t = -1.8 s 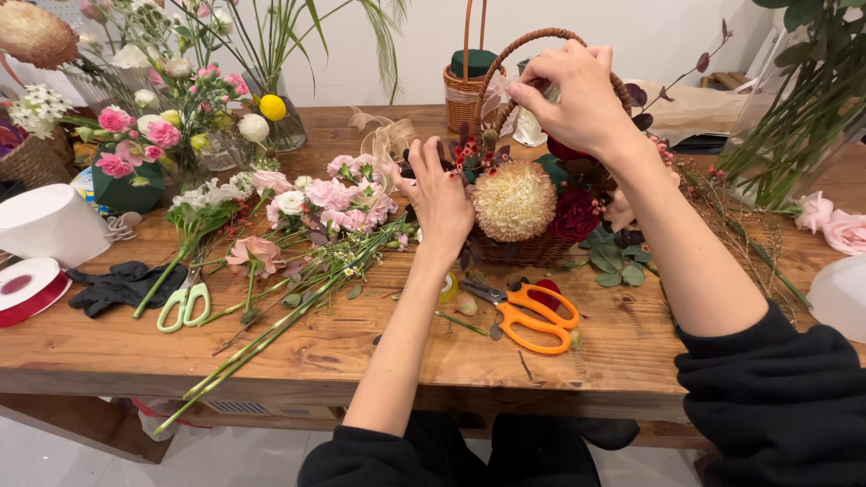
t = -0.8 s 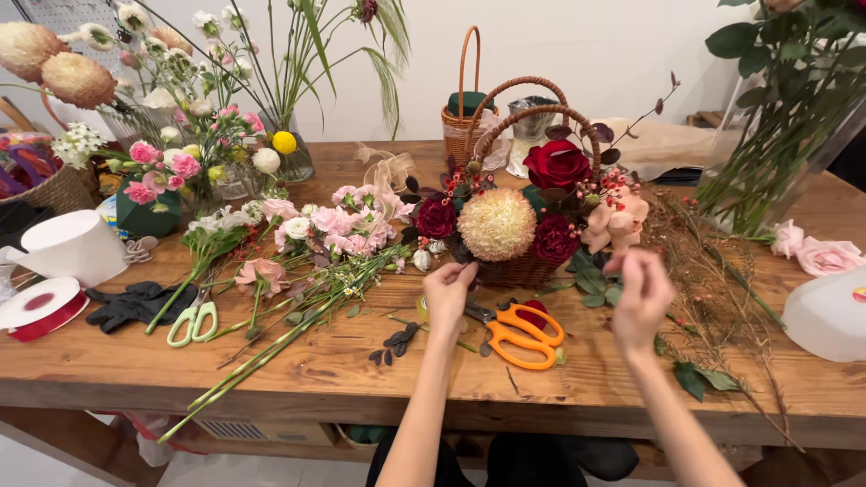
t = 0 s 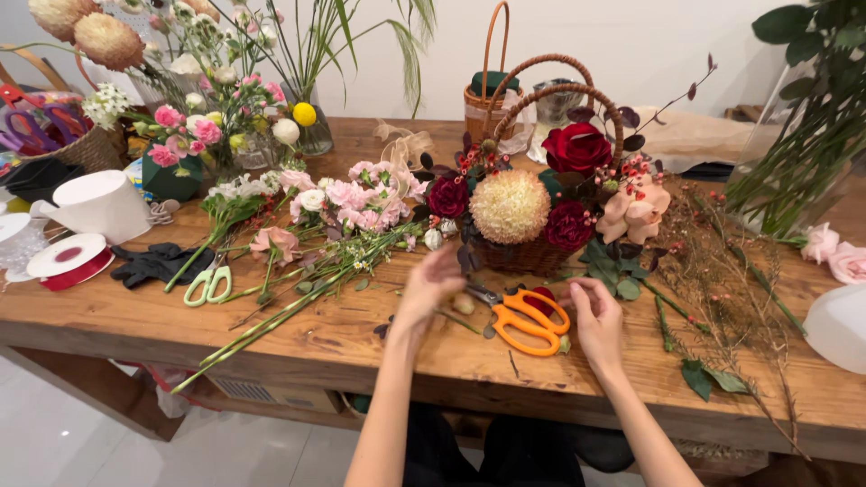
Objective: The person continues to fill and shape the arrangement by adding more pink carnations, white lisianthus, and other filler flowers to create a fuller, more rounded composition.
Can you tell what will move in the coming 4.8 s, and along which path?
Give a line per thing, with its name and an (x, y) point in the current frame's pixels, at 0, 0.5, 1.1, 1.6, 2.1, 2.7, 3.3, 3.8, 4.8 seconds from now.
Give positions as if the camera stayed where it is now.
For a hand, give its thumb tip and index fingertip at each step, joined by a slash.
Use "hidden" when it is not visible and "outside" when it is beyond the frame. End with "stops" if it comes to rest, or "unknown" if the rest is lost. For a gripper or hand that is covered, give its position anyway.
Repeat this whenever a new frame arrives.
small dark leaf sprig: (384, 329) (384, 329) (384, 329) (397, 303) (494, 298) (545, 263) (637, 139) hidden hidden
left hand: (473, 288)/(456, 243) (458, 246)/(456, 219) (461, 262)/(460, 246) (399, 313)/(390, 305) (472, 298)/(469, 302) (543, 298)/(538, 287) (572, 193)/(565, 188) (540, 165)/(543, 143) (536, 176)/(531, 158)
right hand: (574, 285)/(568, 278) (564, 281)/(579, 259) (558, 283)/(570, 261) (541, 284)/(540, 272) (501, 316)/(492, 304) (540, 297)/(534, 289) (541, 312)/(538, 305) (546, 310)/(543, 304) (546, 306)/(542, 298)

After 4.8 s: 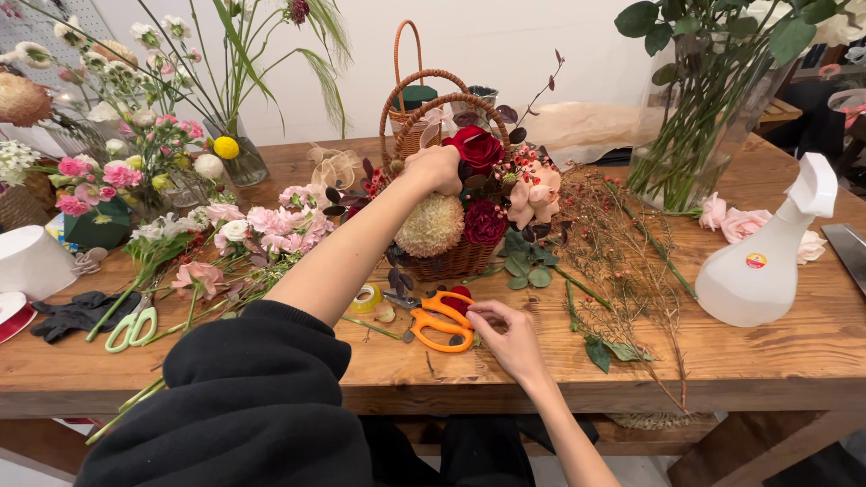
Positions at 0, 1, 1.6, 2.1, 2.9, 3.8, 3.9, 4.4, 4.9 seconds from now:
orange-handled scissors: (437, 319) (437, 319) (437, 319) (437, 319) (437, 319) (383, 318) (348, 324) (294, 322) (309, 315)
small dark leaf sprig: hidden (498, 196) (454, 303) (480, 293) stops
dark purple leaf sprig: hidden hidden hidden hidden hidden (179, 223) (193, 244) (234, 283) (232, 285)
left hand: (452, 189)/(448, 172) (469, 201)/(476, 194) (470, 318)/(468, 308) (313, 298)/(317, 294) (262, 250)/(254, 255) (192, 219)/(198, 217) (205, 239)/(211, 236) (242, 274)/(248, 272) (240, 275)/(245, 275)
right hand: (467, 316)/(465, 308) (498, 296)/(495, 278) (474, 323)/(468, 313) (495, 296)/(490, 307) (469, 306)/(468, 321) (378, 336)/(384, 299) (326, 334)/(336, 313) (272, 296)/(281, 324) (299, 329)/(311, 316)

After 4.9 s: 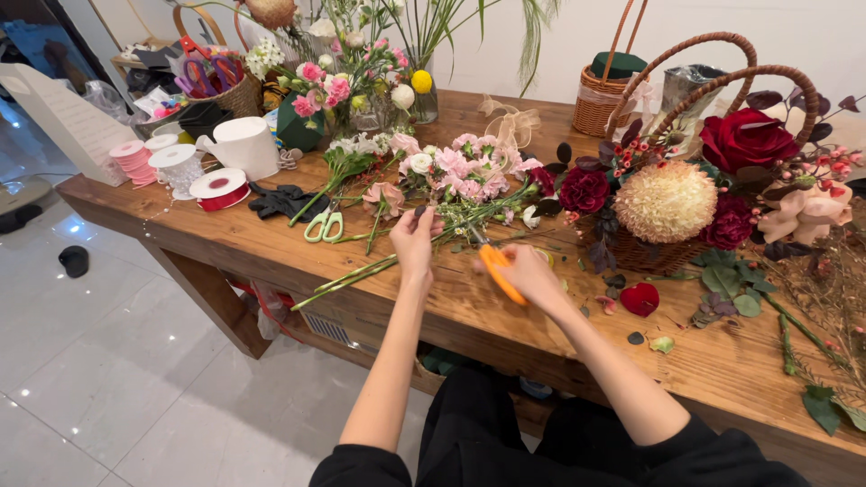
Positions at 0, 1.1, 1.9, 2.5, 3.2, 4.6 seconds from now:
orange-handled scissors: (497, 266) (574, 280) stops
dark purple leaf sprig: (419, 215) (722, 304) (704, 284) (717, 280) (735, 262) hidden
left hand: (430, 208)/(433, 209) (664, 304)/(677, 297) (666, 271)/(665, 267) (663, 263)/(663, 262) (652, 276)/(659, 269) (601, 260)/(578, 233)
right hand: (482, 277)/(489, 267) (705, 271)/(702, 272) (683, 267)/(679, 261) (694, 259)/(696, 255) (718, 236)/(718, 244) (719, 234)/(746, 230)

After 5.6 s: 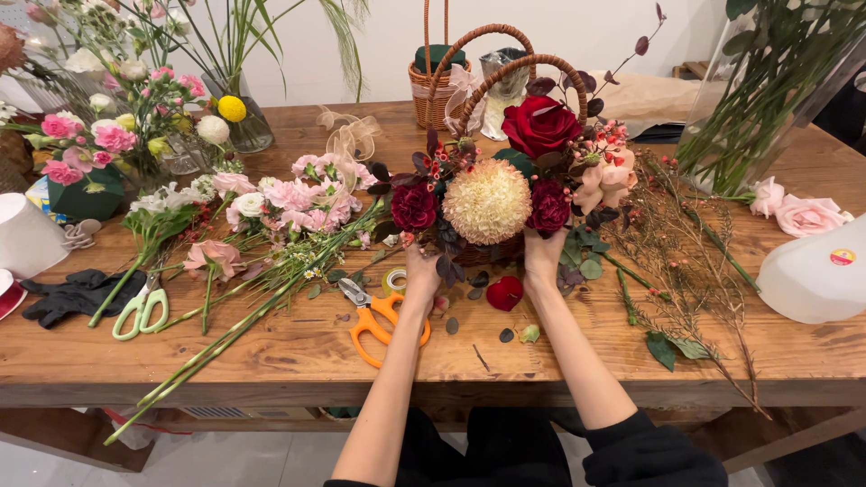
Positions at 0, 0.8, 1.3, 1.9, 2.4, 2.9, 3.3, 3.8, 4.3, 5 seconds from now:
wicker basket flower arrangement: (501, 198) (488, 191) (477, 186) (469, 186) stops
dusty pink rose: (212, 258) (212, 258) (212, 258) (212, 258) (212, 258) (212, 258) (212, 258) (212, 258) (212, 258) (247, 130)
left hand: (452, 255)/(433, 242) (426, 235)/(407, 217) (420, 229)/(411, 220) (393, 280)/(388, 274) (375, 270)/(371, 270) (369, 271)/(367, 270) (367, 272)/(365, 271) (367, 277)/(365, 275) (196, 290)/(184, 291) (284, 174)/(281, 165)
right hand: (521, 216)/(555, 197) (529, 254)/(533, 228) (521, 257)/(537, 226) (511, 253)/(524, 223) (501, 261)/(489, 253) (496, 264)/(483, 257) (494, 267)/(480, 259) stops

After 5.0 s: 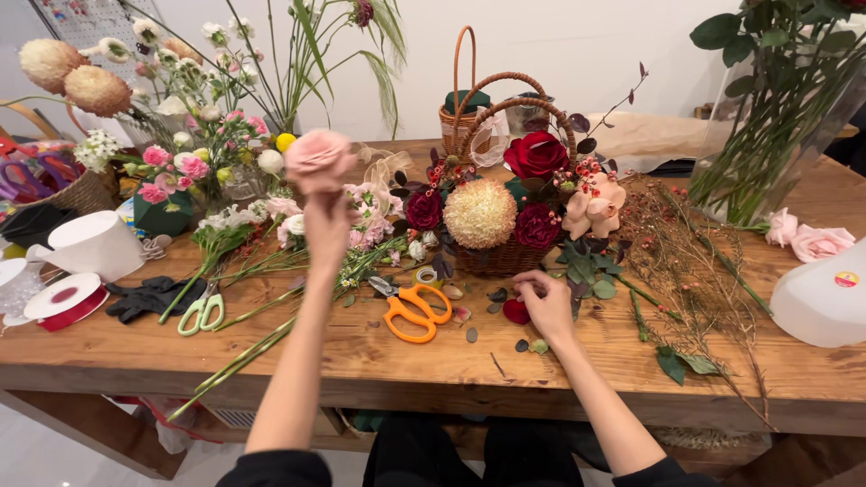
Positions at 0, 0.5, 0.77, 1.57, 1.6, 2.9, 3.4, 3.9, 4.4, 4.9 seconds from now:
dusty pink rose: (319, 160) (399, 174) (396, 175) (399, 146) (405, 150) (412, 166) (413, 165) (400, 161) (289, 237) (315, 255)
left hand: (346, 196)/(343, 188) (388, 199)/(399, 194) (386, 201)/(395, 197) (425, 169)/(423, 156) (424, 175)/(423, 160) (420, 190)/(426, 175) (420, 193)/(427, 177) (410, 182)/(420, 173) (309, 274)/(305, 265) (322, 293)/(319, 288)
right hand: (523, 286)/(510, 279) (524, 286)/(511, 279) (523, 285)/(510, 279) (523, 283)/(510, 277) (523, 283)/(510, 276) (522, 282)/(509, 275) (523, 283)/(511, 277) (523, 284)/(511, 277) (505, 289)/(496, 284) (402, 327)/(396, 303)

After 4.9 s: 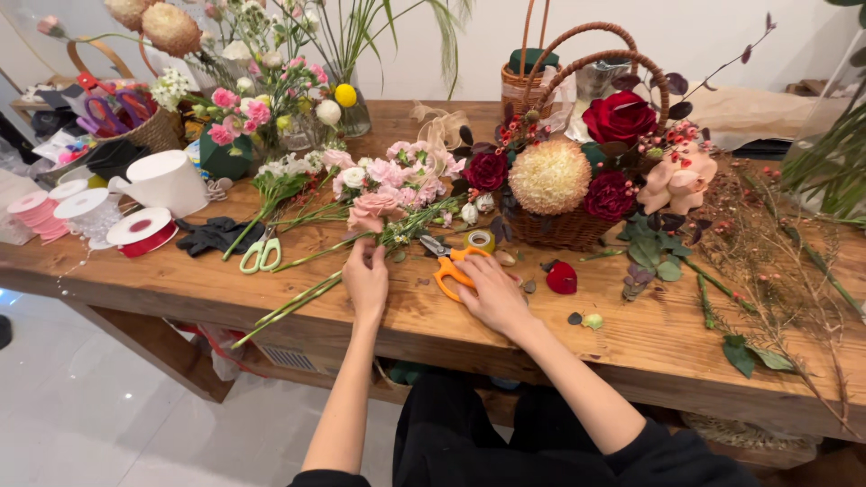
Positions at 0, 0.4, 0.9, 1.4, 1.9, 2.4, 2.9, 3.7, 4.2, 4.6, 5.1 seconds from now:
orange-handled scissors: (456, 268) (456, 268) (456, 268) (456, 268) (456, 268) (456, 268) (477, 275) (587, 306) (586, 303) (588, 300) (595, 306)
dusty pink rose: (374, 210) (425, 131) (565, 97) (564, 120) (536, 107) (401, 163) (404, 255) (413, 252) (413, 252) (413, 252) hidden
left hand: (380, 248)/(377, 243) (422, 167)/(422, 164) (512, 113)/(532, 118) (530, 127)/(527, 137) (502, 115)/(505, 121) (380, 185)/(387, 183) (373, 268)/(379, 267) (371, 195)/(368, 185) (349, 167)/(348, 158) (413, 214)/(439, 214) (521, 236)/(547, 214)
right hand: (459, 290)/(455, 265) (482, 288)/(473, 274) (490, 287)/(479, 277) (489, 290)/(479, 279) (488, 289)/(476, 280) (478, 295)/(475, 267) (483, 287)/(481, 257) (590, 322)/(590, 286) (585, 317)/(586, 283) (574, 290)/(575, 266) (584, 270)/(580, 260)

